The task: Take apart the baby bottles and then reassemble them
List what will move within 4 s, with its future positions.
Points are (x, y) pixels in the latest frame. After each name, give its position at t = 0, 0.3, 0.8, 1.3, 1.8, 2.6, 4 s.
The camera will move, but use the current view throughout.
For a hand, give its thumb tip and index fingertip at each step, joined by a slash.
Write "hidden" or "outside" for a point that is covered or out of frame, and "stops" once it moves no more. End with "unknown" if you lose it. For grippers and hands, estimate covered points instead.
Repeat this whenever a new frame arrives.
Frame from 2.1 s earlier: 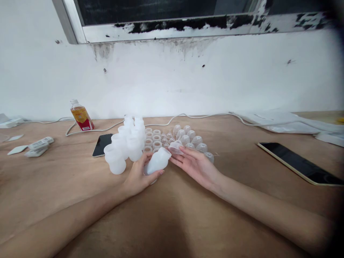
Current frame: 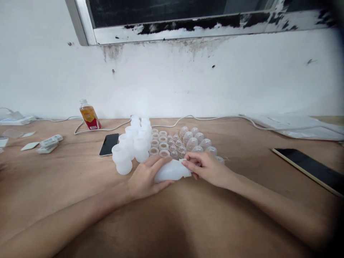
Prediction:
frosted white baby bottle body: (170, 171) (170, 172) (173, 172) (172, 172) (161, 161) (160, 156) (165, 184)
bottle collar with nipple fitted: (186, 168) (186, 168) (188, 170) (195, 170) (174, 150) (171, 147) (182, 163)
clear dome bottle cap: (219, 161) (219, 161) (219, 161) (219, 161) (218, 166) (186, 140) (191, 155)
left hand: (173, 182)/(173, 160) (175, 184)/(174, 163) (171, 182)/(175, 161) (168, 182)/(170, 163) (165, 169)/(159, 152) (163, 164)/(159, 152) (162, 167)/(177, 178)
right hand: (182, 161)/(184, 170) (187, 179)/(174, 160) (178, 161)/(185, 171) (186, 160)/(185, 168) (217, 168)/(214, 162) (192, 137)/(189, 137) (187, 164)/(177, 150)

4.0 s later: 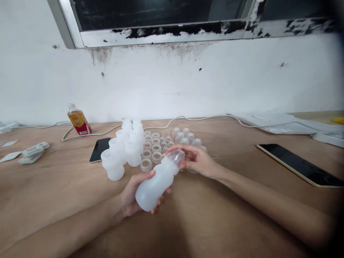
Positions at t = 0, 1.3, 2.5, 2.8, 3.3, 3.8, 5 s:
frosted white baby bottle body: (154, 188) (209, 132) (203, 128) stops
bottle collar with nipple fitted: (170, 166) (213, 122) (206, 119) stops
clear dome bottle cap: (176, 158) (215, 117) (208, 115) stops
left hand: (153, 170)/(168, 180) (172, 202)/(174, 191) (166, 201)/(172, 178) (163, 201)/(170, 174) (163, 200)/(170, 172) (163, 199)/(169, 171) (154, 178)/(157, 172)
right hand: (177, 165)/(168, 152) (206, 126)/(213, 118) unknown

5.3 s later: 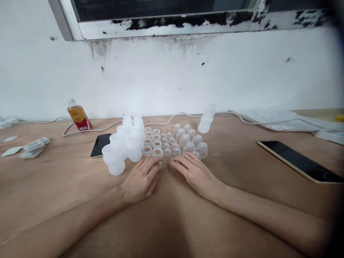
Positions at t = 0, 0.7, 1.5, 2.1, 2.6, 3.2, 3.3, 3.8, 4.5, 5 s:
translucent screw collar ring: (157, 164) (154, 164) (156, 166) (156, 166) (160, 167) (162, 165) stops
clear silicone nipple: (173, 161) (170, 169) (174, 164) (173, 167) (171, 166) (163, 165) stops
left hand: (156, 176)/(163, 167) (155, 170)/(156, 156) (156, 173)/(158, 159) (156, 173)/(158, 158) (160, 174)/(164, 160) (164, 172)/(166, 158) (164, 173)/(167, 160) (160, 166)/(161, 161) stops
right hand: (178, 168)/(172, 167) (173, 173)/(166, 161) (175, 167)/(167, 159) (171, 172)/(174, 166) (171, 169)/(167, 164) (165, 166)/(164, 153) (164, 167)/(162, 157) (165, 165)/(161, 162) (166, 164)/(163, 165) (166, 165)/(160, 161)

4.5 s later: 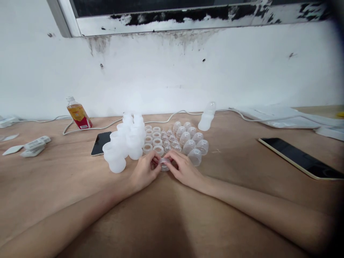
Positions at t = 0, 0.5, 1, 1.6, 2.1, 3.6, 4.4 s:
frosted white baby bottle body: (115, 159) (115, 159) (115, 159) (115, 159) (115, 159) hidden (155, 161)
translucent screw collar ring: (164, 164) (164, 163) (163, 162) (162, 163) (162, 161) (166, 154) (169, 149)
clear silicone nipple: (164, 163) (164, 163) (163, 164) (162, 165) (162, 160) (168, 156) (174, 149)
left hand: (161, 164)/(162, 163) (162, 164)/(162, 160) (161, 165)/(161, 162) (160, 166)/(161, 162) (161, 162)/(160, 161) (139, 150)/(132, 138) (160, 163)/(159, 154)
right hand: (166, 162)/(164, 162) (167, 162)/(161, 158) (167, 163)/(158, 159) (167, 165)/(159, 159) (165, 162)/(160, 156) (167, 156)/(160, 148) (170, 153)/(170, 146)

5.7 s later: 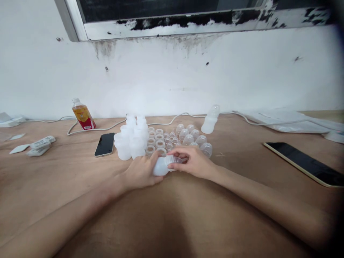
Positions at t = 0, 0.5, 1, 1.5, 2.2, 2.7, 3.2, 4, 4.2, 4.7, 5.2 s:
frosted white baby bottle body: (159, 166) (157, 163) (157, 163) (160, 167) (158, 163) (158, 165) (162, 167) (155, 157) (155, 157) (156, 158) (157, 159)
translucent screw collar ring: (171, 163) (170, 159) (170, 159) (172, 164) (170, 160) (171, 163) (174, 163) (163, 150) (163, 150) (165, 152) (166, 154)
clear silicone nipple: (178, 161) (174, 157) (176, 157) (178, 163) (175, 158) (175, 161) (178, 159) (168, 146) (169, 146) (170, 148) (171, 150)
clear dome bottle cap: hidden hidden hidden hidden hidden hidden hidden (181, 155) (172, 158) (181, 148) (180, 151)
left hand: (161, 174)/(161, 159) (160, 172)/(158, 157) (160, 171)/(159, 156) (160, 174)/(160, 159) (161, 171)/(159, 155) (162, 173)/(160, 157) (161, 172)/(162, 162) (161, 162)/(155, 149) stops
right hand: (169, 167)/(166, 158) (169, 166)/(161, 157) (173, 168)/(162, 148) (171, 156)/(174, 169) (175, 168)/(162, 152) (172, 174)/(162, 155) (164, 159)/(179, 170) (179, 166)/(178, 160) (169, 168)/(168, 164) (188, 144)/(183, 142) (184, 149)/(180, 143)

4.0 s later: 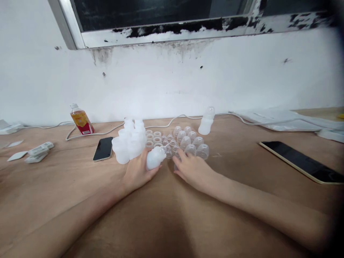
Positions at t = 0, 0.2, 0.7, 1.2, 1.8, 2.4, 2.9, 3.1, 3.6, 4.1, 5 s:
frosted white baby bottle body: (153, 160) (153, 160) (155, 161) (155, 162) (156, 166) (146, 192) (158, 181) (161, 176) (161, 176) (164, 179) (228, 111)
translucent screw collar ring: (161, 153) (161, 153) (162, 155) (163, 157) (165, 161) (168, 175) (167, 170) (168, 169) (168, 168) (166, 167) (253, 94)
clear silicone nipple: (166, 148) (166, 149) (167, 151) (169, 153) (172, 159) (176, 170) (174, 165) (174, 165) (173, 164) (167, 160) (269, 84)
clear dome bottle cap: (179, 158) (170, 161) (178, 150) (177, 153) (173, 159) (176, 170) (173, 165) (172, 164) (170, 163) (166, 160) (273, 82)
left hand: (159, 165)/(153, 152) (159, 165)/(153, 152) (160, 167)/(154, 153) (160, 168)/(155, 154) (159, 174)/(156, 159) (163, 196)/(165, 193) (171, 188)/(169, 173) (171, 184)/(166, 168) (173, 186)/(166, 163) (169, 189)/(166, 174) (170, 190)/(166, 179)
right hand: (177, 168)/(176, 163) (167, 171)/(166, 166) (184, 146)/(180, 144) (181, 152)/(177, 145) (169, 168)/(167, 153) (173, 186)/(165, 164) (173, 179)/(163, 160) (173, 178)/(162, 160) (167, 181)/(161, 155) (162, 187)/(161, 156) (215, 113)/(237, 97)

